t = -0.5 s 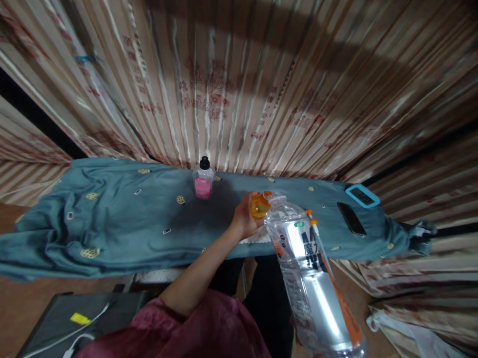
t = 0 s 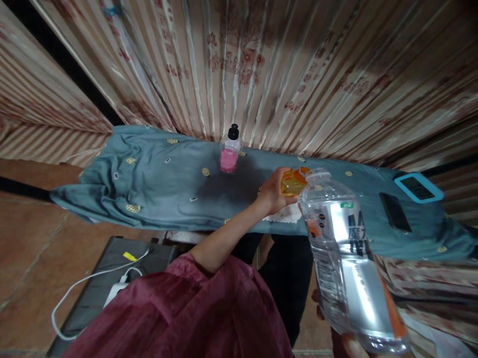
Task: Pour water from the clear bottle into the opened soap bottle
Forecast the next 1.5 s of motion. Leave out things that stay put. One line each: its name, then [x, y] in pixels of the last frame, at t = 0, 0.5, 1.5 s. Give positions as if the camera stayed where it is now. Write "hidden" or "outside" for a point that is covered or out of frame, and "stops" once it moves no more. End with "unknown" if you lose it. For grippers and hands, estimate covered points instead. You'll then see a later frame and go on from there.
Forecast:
large clear water bottle with silver label: hidden [348, 256] [337, 253]

